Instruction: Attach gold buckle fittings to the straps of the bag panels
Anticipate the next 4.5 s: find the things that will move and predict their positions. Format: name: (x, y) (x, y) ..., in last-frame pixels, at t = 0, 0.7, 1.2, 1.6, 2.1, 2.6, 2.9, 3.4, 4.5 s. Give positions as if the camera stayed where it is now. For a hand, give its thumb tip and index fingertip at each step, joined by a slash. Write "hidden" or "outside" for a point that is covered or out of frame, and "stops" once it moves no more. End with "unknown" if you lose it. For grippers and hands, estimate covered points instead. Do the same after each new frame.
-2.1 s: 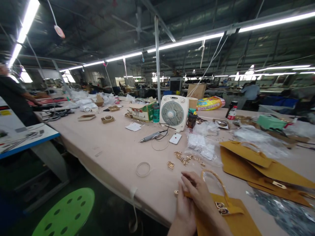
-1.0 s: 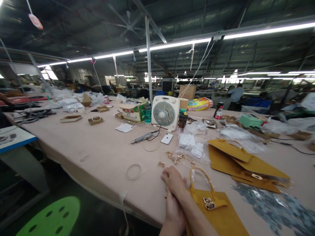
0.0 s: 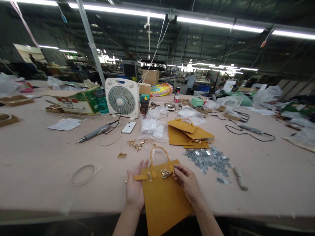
mustard bag panel with bamboo handle: (165, 195) (168, 201) (168, 201) (167, 201) (167, 201) (166, 200) (166, 202) (167, 203) (167, 198)
small gold buckle fitting: (174, 167) (186, 166) (184, 168) (179, 167) (178, 167) (177, 167) (176, 167) hidden hidden
left hand: (130, 169)/(143, 161) (158, 166)/(158, 158) (173, 168)/(177, 166) (173, 165)/(176, 158) (177, 176)/(167, 163) (176, 176)/(168, 166) (176, 176)/(168, 166) (174, 175)/(168, 167) (175, 166)/(170, 164)
right hand: (176, 170)/(174, 167) (187, 168)/(186, 165) (185, 170)/(185, 168) (178, 168)/(177, 167) (179, 168)/(178, 166) (179, 169)/(177, 166) (178, 168)/(177, 167) (178, 168)/(175, 167) (182, 167)/(180, 167)

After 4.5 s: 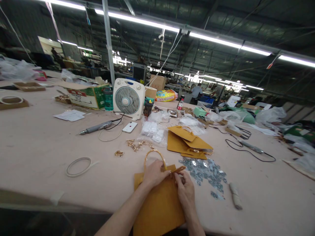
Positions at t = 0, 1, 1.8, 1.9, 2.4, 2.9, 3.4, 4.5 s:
mustard bag panel with bamboo handle: (157, 203) (160, 183) (164, 204) (163, 205) (158, 203) (161, 207) (161, 205) (153, 206)
left hand: (170, 172)/(165, 169) (159, 142)/(166, 153) (158, 155)/(159, 156) (156, 156)/(157, 158) (138, 165)/(135, 160) (158, 183)/(160, 172) (162, 183)/(163, 173) (156, 182)/(156, 178)
right hand: (177, 174)/(174, 173) (192, 173)/(181, 173) (192, 176)/(185, 166) (188, 177)/(185, 166) (180, 177)/(181, 169) (179, 179)/(178, 174) (174, 188)/(165, 177) (161, 186)/(159, 176)

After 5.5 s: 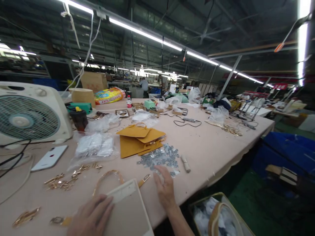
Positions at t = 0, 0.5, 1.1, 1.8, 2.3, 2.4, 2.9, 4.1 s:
mustard bag panel with bamboo handle: (122, 216) (121, 215) (116, 235) outside outside outside outside (120, 221)
silver metal backing plate: hidden (172, 163) (155, 171) (104, 206) (102, 211) (102, 212) (105, 206) (110, 202)
left hand: (105, 214)/(113, 203) (109, 209)/(111, 199) (115, 212)/(108, 197) (113, 209)/(105, 198) (113, 209)/(107, 200) (114, 209)/(107, 199) (111, 210)/(106, 200) (115, 207)/(109, 194)
right hand: (157, 174)/(154, 167) (170, 165)/(170, 163) (155, 173)/(157, 168) (105, 204)/(105, 207) (105, 207)/(104, 212) (105, 209)/(103, 215) (106, 207)/(104, 212) (180, 167)/(177, 164)

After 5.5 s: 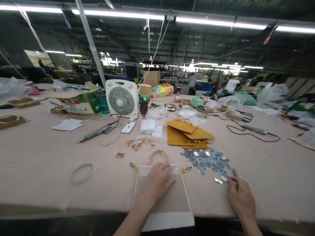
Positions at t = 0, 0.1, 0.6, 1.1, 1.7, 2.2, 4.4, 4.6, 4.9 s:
narrow silver backing plate: (224, 178) (225, 179) (230, 181) (182, 166) (177, 173) stops
narrow silver backing plate: hidden hidden hidden hidden hidden hidden hidden (203, 168) (160, 162)
left hand: (173, 180)/(173, 169) (178, 181)/(176, 170) (179, 179)/(176, 174) (179, 175)/(176, 174) (181, 182)/(176, 169) (180, 180)/(176, 170) (147, 183)/(146, 175) (146, 181)/(145, 178) (145, 179)/(145, 178)
right hand: (231, 180)/(230, 179) (232, 180)/(231, 178) (230, 178)/(230, 179) (185, 166)/(183, 165) (179, 170)/(178, 171) (177, 170)/(175, 170) unknown

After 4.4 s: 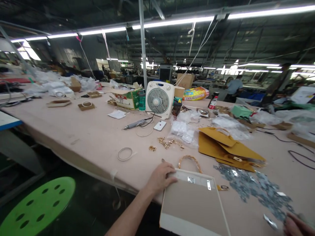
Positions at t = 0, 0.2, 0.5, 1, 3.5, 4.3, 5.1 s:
mustard bag panel with bamboo handle: (192, 203) (192, 204) (190, 203) (189, 204) (190, 194) (193, 203) (193, 201)
narrow silver backing plate: hidden (249, 192) (196, 166) (175, 172) stops
gray cloth-wrapped hand tool: (310, 226) (310, 226) (310, 226) hidden outside (251, 181) (216, 171)
left hand: (177, 181)/(177, 174) (176, 179)/(176, 176) (176, 177)/(177, 176) (180, 184)/(177, 171) (178, 176)/(175, 166) (213, 201)/(212, 187) (211, 197)/(210, 188)

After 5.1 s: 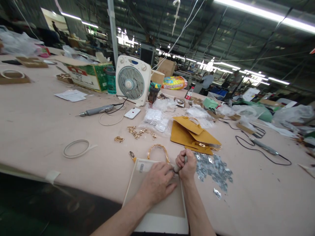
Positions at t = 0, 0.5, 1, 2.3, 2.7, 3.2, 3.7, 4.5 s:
gray cloth-wrapped hand tool: (182, 163) (183, 170) (187, 178) (179, 170) (181, 169) (168, 173) (166, 176) (160, 166)
left hand: (175, 186)/(175, 178) (177, 186)/(177, 168) (178, 188)/(176, 169) (177, 188)/(175, 167) (159, 178)/(160, 169) (157, 173)/(160, 169) stops
right hand: (187, 150)/(183, 155) (187, 162)/(183, 167) (196, 172)/(187, 178) (185, 158)/(180, 168) (189, 156)/(183, 165) (175, 162)/(171, 173) (171, 169)/(165, 179) (163, 153)/(160, 164)

